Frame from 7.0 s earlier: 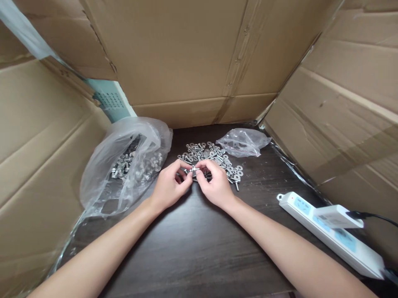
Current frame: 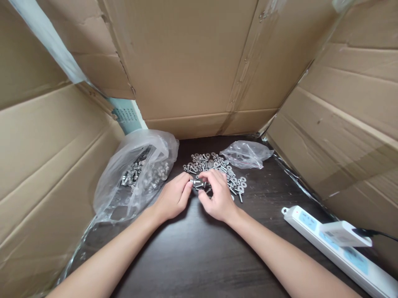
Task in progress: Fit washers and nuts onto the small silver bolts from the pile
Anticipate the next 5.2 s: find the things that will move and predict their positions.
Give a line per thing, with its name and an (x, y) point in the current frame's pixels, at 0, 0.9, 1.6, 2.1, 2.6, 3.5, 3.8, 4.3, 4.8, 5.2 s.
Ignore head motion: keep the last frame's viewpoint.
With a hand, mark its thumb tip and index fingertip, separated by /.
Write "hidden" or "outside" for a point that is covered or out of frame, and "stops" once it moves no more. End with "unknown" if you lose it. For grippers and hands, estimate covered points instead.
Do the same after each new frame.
left hand: (191, 182)/(193, 188) (193, 183)/(193, 189) (193, 183)/(194, 188) (194, 184)/(193, 188) (195, 187)/(197, 189) stops
right hand: (201, 189)/(197, 183) (202, 182)/(198, 187) (200, 183)/(196, 185) (201, 183)/(197, 185) (199, 182)/(201, 191) stops

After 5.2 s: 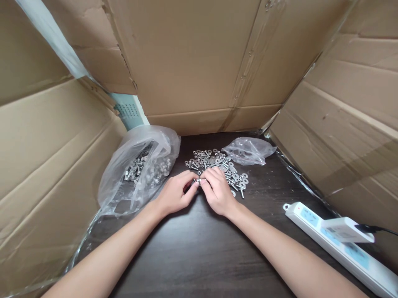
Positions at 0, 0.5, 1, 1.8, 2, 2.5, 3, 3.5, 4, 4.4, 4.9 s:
left hand: (199, 184)/(198, 185) (198, 183)/(198, 185) (198, 183)/(198, 186) (199, 183)/(197, 189) (199, 184)/(197, 190) (198, 183)/(197, 188) (199, 184)/(198, 189) (198, 184)/(191, 194) (196, 182)/(189, 193) (197, 185)/(193, 190) (198, 184)/(192, 192)

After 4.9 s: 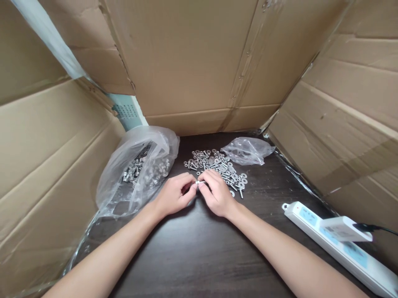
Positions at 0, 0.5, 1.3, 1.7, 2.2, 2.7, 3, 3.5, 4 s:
left hand: (197, 185)/(190, 192) (196, 185)/(194, 190) (195, 183)/(190, 192) (194, 181)/(190, 193) (194, 180)/(191, 188) (194, 180)/(193, 185) stops
right hand: (200, 182)/(201, 188) (200, 179)/(205, 191) (199, 184)/(200, 187) (200, 185)/(199, 187) (199, 182)/(199, 186) (199, 182)/(198, 181) (199, 183)/(198, 180) (200, 182)/(199, 179) (196, 181)/(194, 181)

